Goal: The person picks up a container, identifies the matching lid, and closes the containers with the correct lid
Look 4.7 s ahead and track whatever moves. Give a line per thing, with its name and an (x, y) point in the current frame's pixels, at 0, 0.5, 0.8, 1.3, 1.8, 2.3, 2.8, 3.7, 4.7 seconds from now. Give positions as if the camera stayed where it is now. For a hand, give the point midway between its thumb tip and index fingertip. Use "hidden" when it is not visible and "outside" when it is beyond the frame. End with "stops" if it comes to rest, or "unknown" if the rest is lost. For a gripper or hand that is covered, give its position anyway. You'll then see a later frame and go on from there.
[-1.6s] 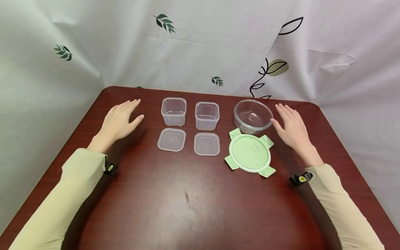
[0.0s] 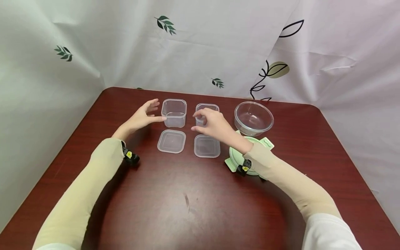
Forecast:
clear square plastic lid: (171, 141) (171, 141) (171, 141) (171, 142) (174, 142) (178, 141) (177, 134) (171, 114) (173, 114)
left hand: (156, 107) (162, 110) (164, 111) (165, 109) (167, 112) (166, 116) stops
right hand: (190, 123) (177, 130) (172, 135) (171, 138) (173, 138) (179, 133) (180, 129) (176, 114) (172, 122)

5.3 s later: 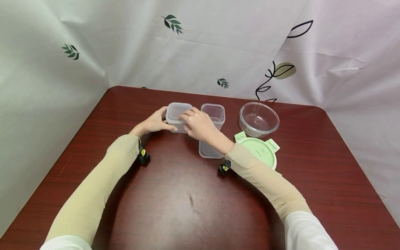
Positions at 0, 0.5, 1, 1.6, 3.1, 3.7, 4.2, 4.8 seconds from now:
left hand: (170, 118) (171, 118) (171, 117) (168, 116) (200, 125) (204, 118) stops
right hand: (177, 120) (165, 116) (165, 116) (166, 117) (216, 128) (215, 139) (214, 142) (213, 142)

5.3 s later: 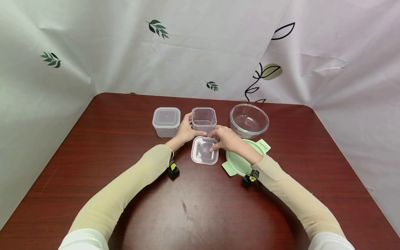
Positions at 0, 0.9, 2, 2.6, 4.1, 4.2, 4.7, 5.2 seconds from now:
clear square plastic lid: (205, 150) (211, 143) (207, 115) (204, 120) stops
right hand: (206, 146) (214, 136) (212, 117) (208, 125) (199, 125) (196, 120) (191, 118) (191, 118)

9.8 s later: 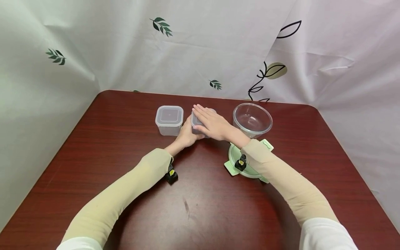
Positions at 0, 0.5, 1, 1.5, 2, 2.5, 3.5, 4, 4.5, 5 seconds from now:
left hand: (195, 123) (194, 127) (191, 140) (210, 151) (227, 147) (231, 141) (233, 136) (233, 139) (236, 137) (239, 133)
right hand: (191, 118) (190, 119) (203, 123) (219, 134) (238, 139) (255, 143) (265, 143) (266, 143) (270, 141) (275, 137)

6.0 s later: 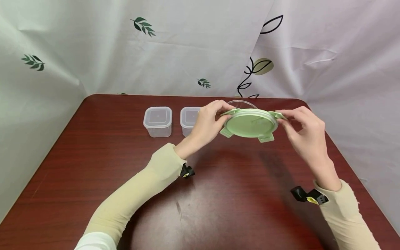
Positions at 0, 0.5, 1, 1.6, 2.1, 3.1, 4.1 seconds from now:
round green lid with tabs: (251, 124) (251, 111) (250, 105) (246, 108) (244, 112) stops
left hand: (232, 112) (228, 107) (227, 107) (226, 116) (225, 123) (230, 122) (227, 110)
right hand: (278, 116) (277, 112) (273, 112) (269, 117) (265, 127) (262, 126) (259, 109)

